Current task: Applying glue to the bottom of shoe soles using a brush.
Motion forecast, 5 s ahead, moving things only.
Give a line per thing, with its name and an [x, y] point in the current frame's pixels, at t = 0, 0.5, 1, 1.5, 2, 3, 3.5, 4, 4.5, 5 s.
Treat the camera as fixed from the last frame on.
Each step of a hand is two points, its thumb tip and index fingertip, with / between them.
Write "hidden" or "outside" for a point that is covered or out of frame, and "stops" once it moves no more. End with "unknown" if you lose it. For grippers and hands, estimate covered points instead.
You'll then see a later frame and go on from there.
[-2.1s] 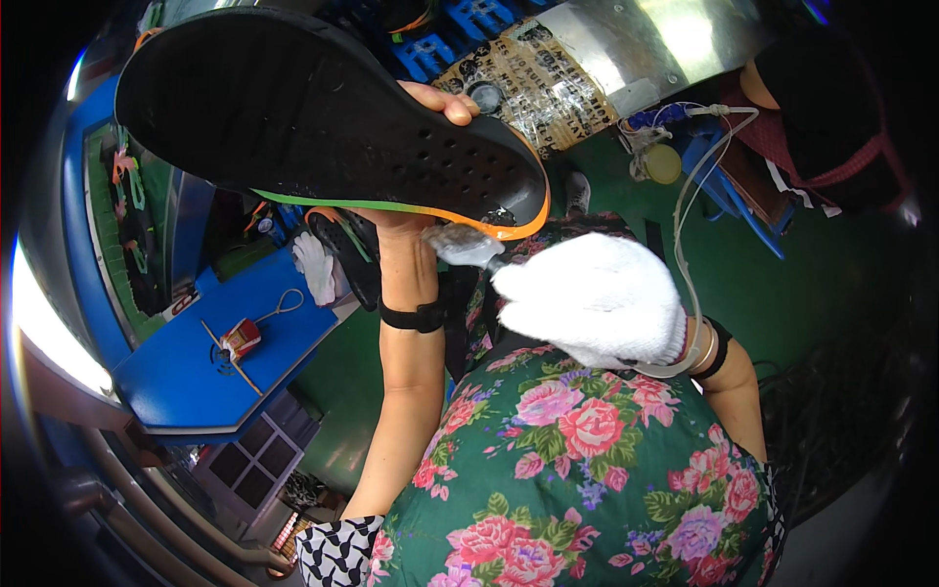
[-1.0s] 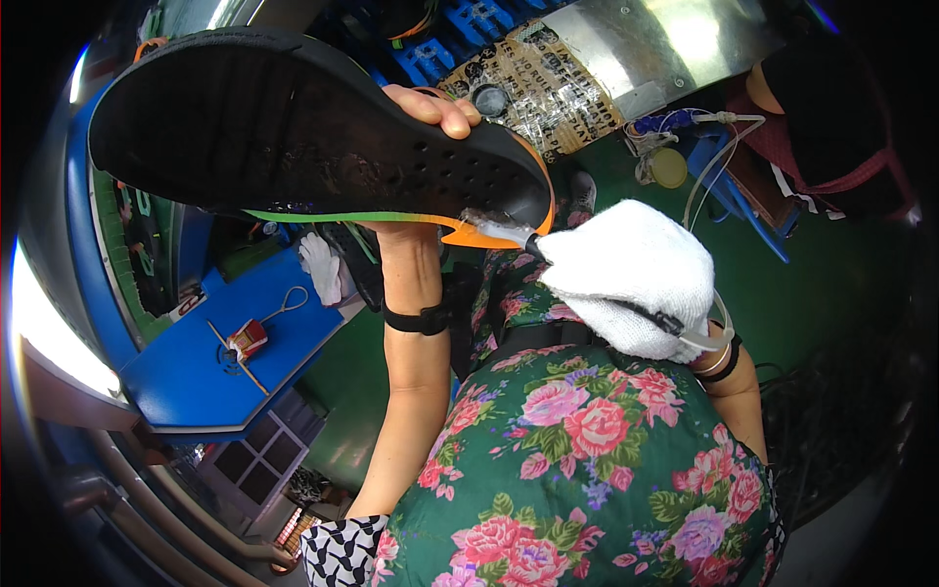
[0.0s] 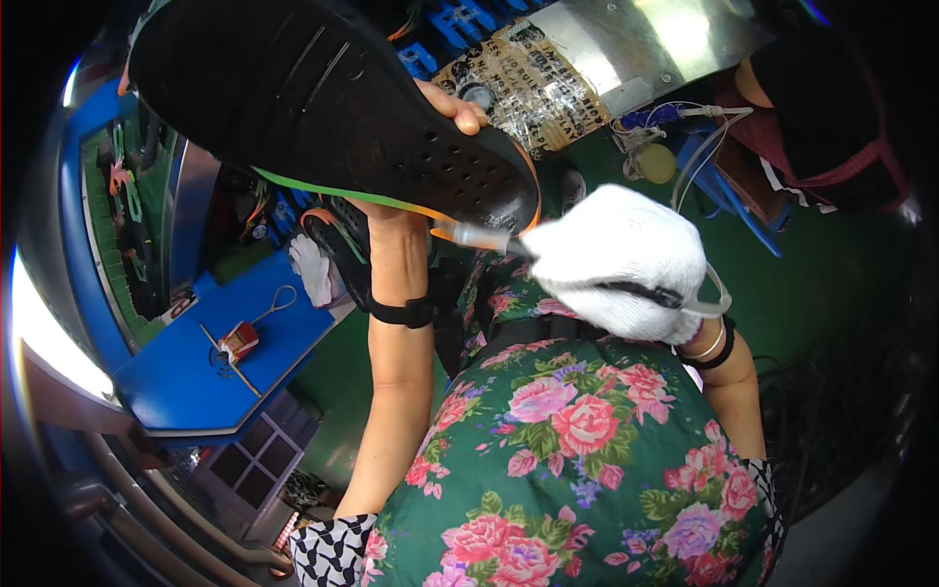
black shoe sole with orange and green trim: [345, 114] [406, 111] [480, 105] [477, 114] [500, 126] [442, 138] [449, 139] [439, 106] [382, 116] [363, 99]
glue brush with feed tube: [496, 241] [486, 238] [477, 261] [472, 277] [480, 128] [403, 93] [358, 81] [377, 128] [416, 121] [421, 203]
left hand: [297, 166]/[420, 106] [320, 105]/[457, 85] [325, 74]/[478, 44] [402, 58]/[507, 94] [460, 129]/[504, 111] [377, 166]/[490, 104] [403, 172]/[490, 119] [401, 152]/[504, 124] [341, 149]/[437, 60] [333, 137]/[414, 46]
right hand: [557, 288]/[548, 273] [531, 295]/[505, 283] [541, 300]/[508, 291] [530, 290]/[516, 282] [546, 150]/[526, 140] [498, 179]/[438, 141] [450, 167]/[396, 124] [452, 211]/[402, 192] [493, 188]/[465, 160] [483, 255]/[457, 242]

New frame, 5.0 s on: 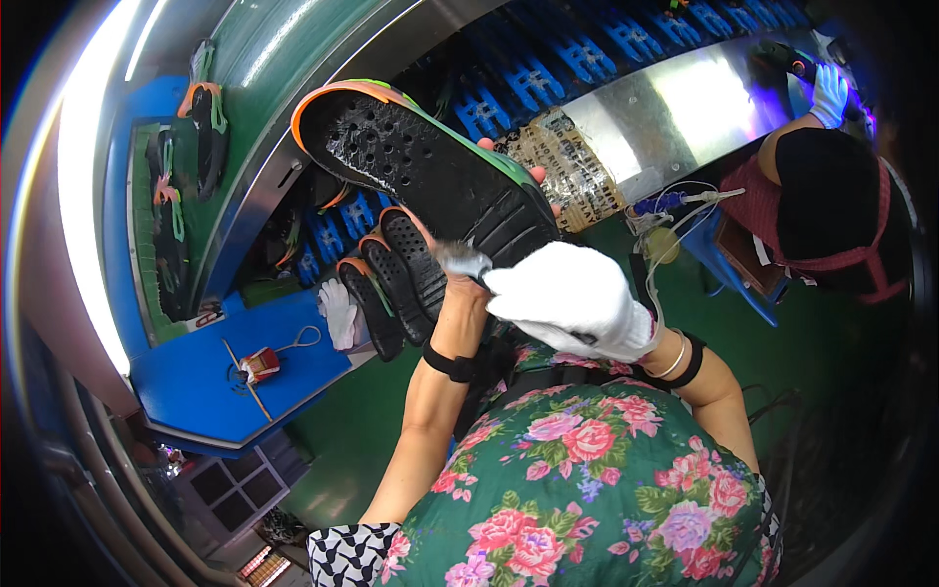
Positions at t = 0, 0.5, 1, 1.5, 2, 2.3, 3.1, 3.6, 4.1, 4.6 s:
black shoe sole with orange and green trim: [433, 176] [427, 184] [443, 186] [480, 178] [502, 193] [524, 195] [497, 170] [528, 201] [410, 182] [273, 42]
glue brush with feed tube: [475, 267] [499, 253] [499, 317] [503, 290] [511, 283] [507, 329] [499, 312] [561, 101] [550, 261] [542, 243]
left hand: [406, 203]/[475, 138] [386, 203]/[469, 138] [377, 202]/[482, 139] [398, 191]/[511, 146] [440, 175]/[521, 168] [460, 182]/[510, 181] [429, 162]/[514, 154] [468, 195]/[545, 189] [335, 248]/[458, 165] [255, 91]/[298, 32]
right hand: [517, 311]/[501, 299] [542, 294]/[534, 277] [543, 345]/[533, 337] [554, 319]/[540, 307] [556, 330]/[539, 322] [562, 360]/[537, 350] [541, 324]/[536, 315] [590, 157]/[571, 139] [599, 280]/[600, 266] [574, 251]/[567, 234]

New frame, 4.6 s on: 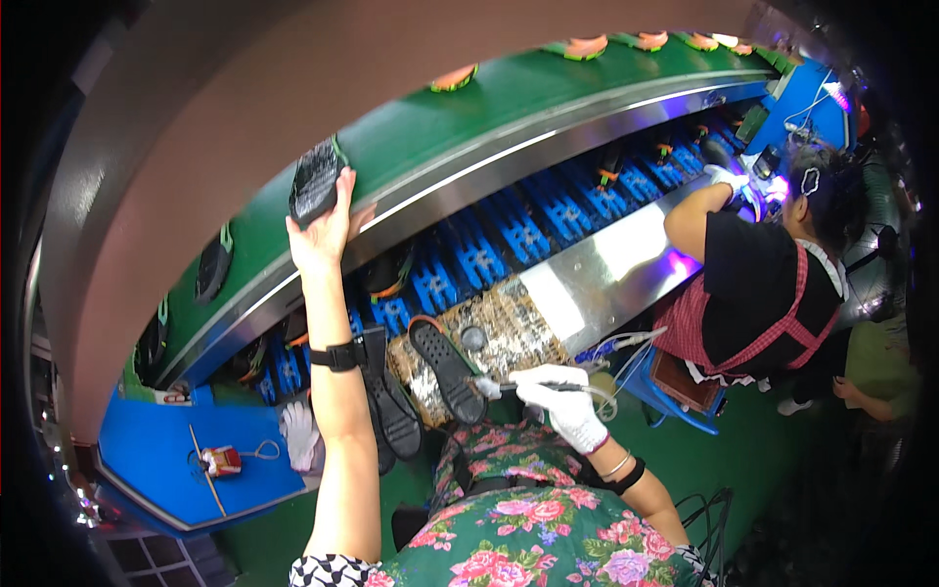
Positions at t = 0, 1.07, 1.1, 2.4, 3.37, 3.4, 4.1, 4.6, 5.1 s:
black shoe sole with orange and green trim: [317, 179] [347, 175] stops
glue brush with feed tube: [499, 387] [554, 372] [555, 373] [558, 355] [554, 342] [553, 341] [537, 331] [545, 331] [568, 317]
black shoe sole with orange and green trim: [455, 76] [436, 97] [437, 97] [338, 89] stops
black shoe sole with orange and green trim: hidden hidden hidden [519, 360] [539, 357] [539, 355] [526, 347] [527, 345] [537, 329]
left hand: [284, 213]/[331, 175] [433, 109]/[424, 107] [438, 111]/[432, 112] [499, 395]/[520, 360] [516, 397]/[551, 361] [515, 397]/[552, 362] [498, 391]/[530, 354] [497, 390]/[528, 351] [509, 371]/[539, 337]
right hand: [524, 392]/[518, 380] [572, 381]/[566, 369] [575, 381]/[570, 369] [584, 373]/[583, 356] [582, 359]/[577, 344] [580, 359]/[574, 344] [562, 351]/[561, 334] [563, 354]/[568, 333] [580, 346]/[583, 331]

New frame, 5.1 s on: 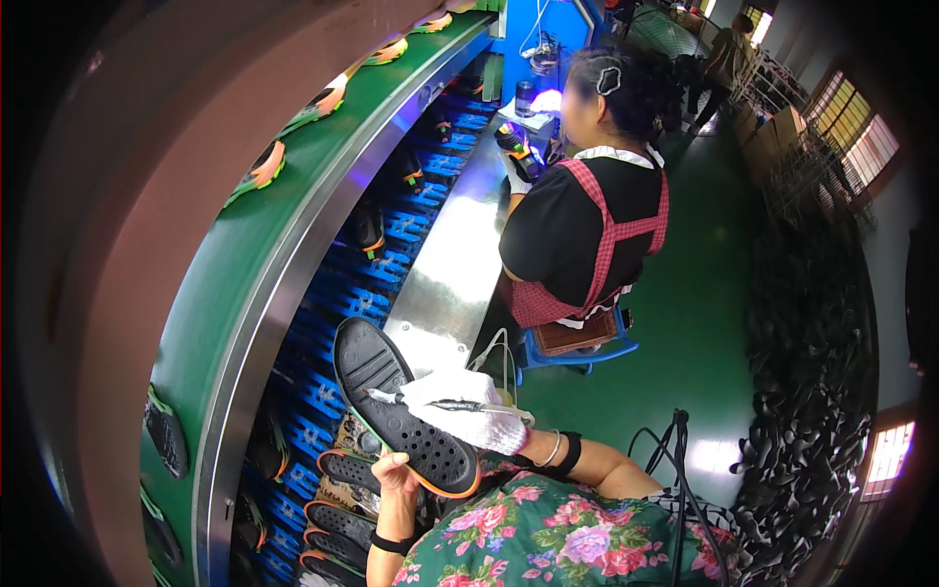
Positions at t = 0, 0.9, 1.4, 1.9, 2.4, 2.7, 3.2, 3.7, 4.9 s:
glue brush with feed tube: [393, 398] [387, 407] [379, 418] [375, 425] [365, 431] [356, 390] [357, 410] [354, 389] [357, 427]
black shoe sole with orange and green trim: [396, 411] [390, 422] [380, 435] [388, 439] [393, 449] [403, 441] [397, 427] [387, 421] [370, 418]
left hand: [400, 459]/[404, 415] [393, 471]/[398, 423] [336, 448]/[365, 411] [341, 452]/[370, 415] [346, 468]/[379, 424] [360, 463]/[397, 419] [356, 456]/[397, 413] [351, 452]/[382, 411] [339, 453]/[385, 414]
right hand: [422, 411]/[413, 399] [416, 425]/[403, 410] [409, 439]/[398, 423] [411, 441]/[399, 430] [402, 442]/[391, 437] [401, 432]/[371, 417] [394, 449]/[374, 433] [391, 433]/[371, 414] [402, 442]/[379, 430]

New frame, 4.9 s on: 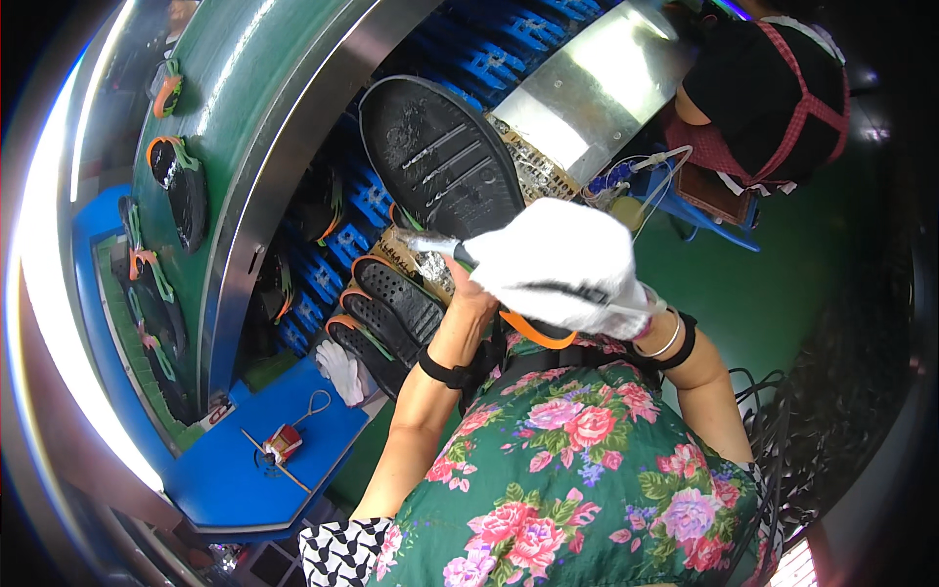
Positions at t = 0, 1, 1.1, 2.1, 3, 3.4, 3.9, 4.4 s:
glue brush with feed tube: [448, 248] [472, 298] [478, 286] [489, 291] [502, 269] [491, 281] [495, 270] [501, 255]
black shoe sole with orange and green trim: [462, 205] [434, 224] [431, 223] [410, 207] [396, 188] [380, 189] [380, 183] [410, 171]
left hand: [407, 238]/[486, 208] [381, 256]/[500, 220] [378, 251]/[495, 216] [372, 247]/[469, 197] [362, 216]/[453, 177] [358, 209]/[441, 180] [325, 227]/[437, 161] [357, 213]/[469, 161]
right hand: [508, 288]/[484, 267] [521, 328]/[503, 313] [526, 325]/[508, 309] [530, 330]/[517, 319] [546, 303]/[536, 288] [532, 319]/[517, 304] [536, 309]/[525, 290] [546, 296]/[541, 273]

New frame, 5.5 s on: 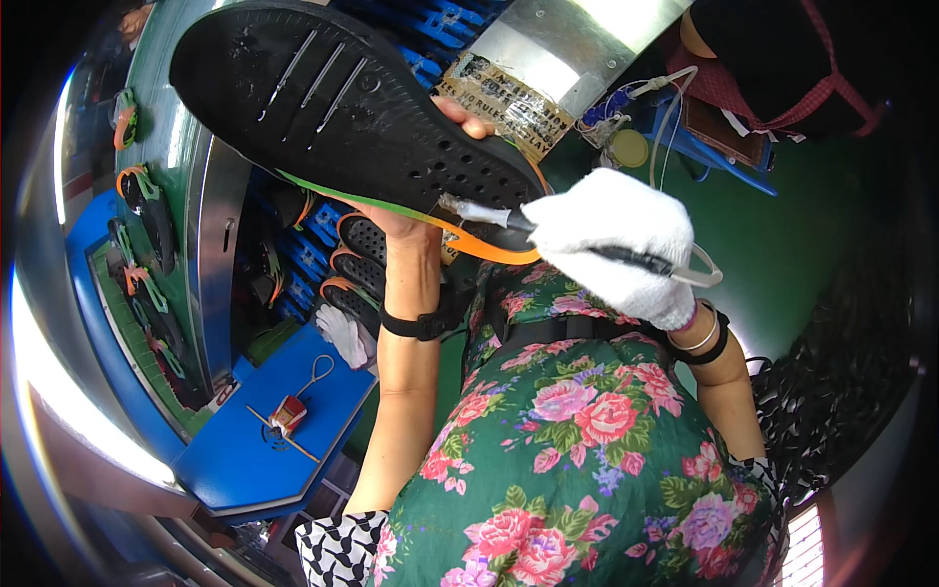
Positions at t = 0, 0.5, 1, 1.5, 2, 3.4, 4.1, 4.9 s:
glue brush with feed tube: [499, 217] [487, 234] [469, 241] [447, 251] [484, 228] [476, 232] [470, 258] [458, 232]
black shoe sole with orange and green trim: [364, 129] [342, 130] [308, 130] [331, 116] [327, 121] [291, 138] [301, 125] [303, 107]
left hand: [301, 186]/[427, 103] [285, 185]/[413, 106] [262, 197]/[387, 103] [271, 182]/[398, 84] [284, 177]/[404, 88] [277, 173]/[381, 105] [280, 166]/[390, 91] [276, 160]/[388, 76]
right hand: [551, 254]/[542, 236] [538, 268]/[528, 247] [526, 284]/[512, 270] [514, 313]/[482, 306] [539, 295]/[511, 288] [539, 303]/[503, 287] [538, 278]/[528, 266] [522, 296]/[495, 285]

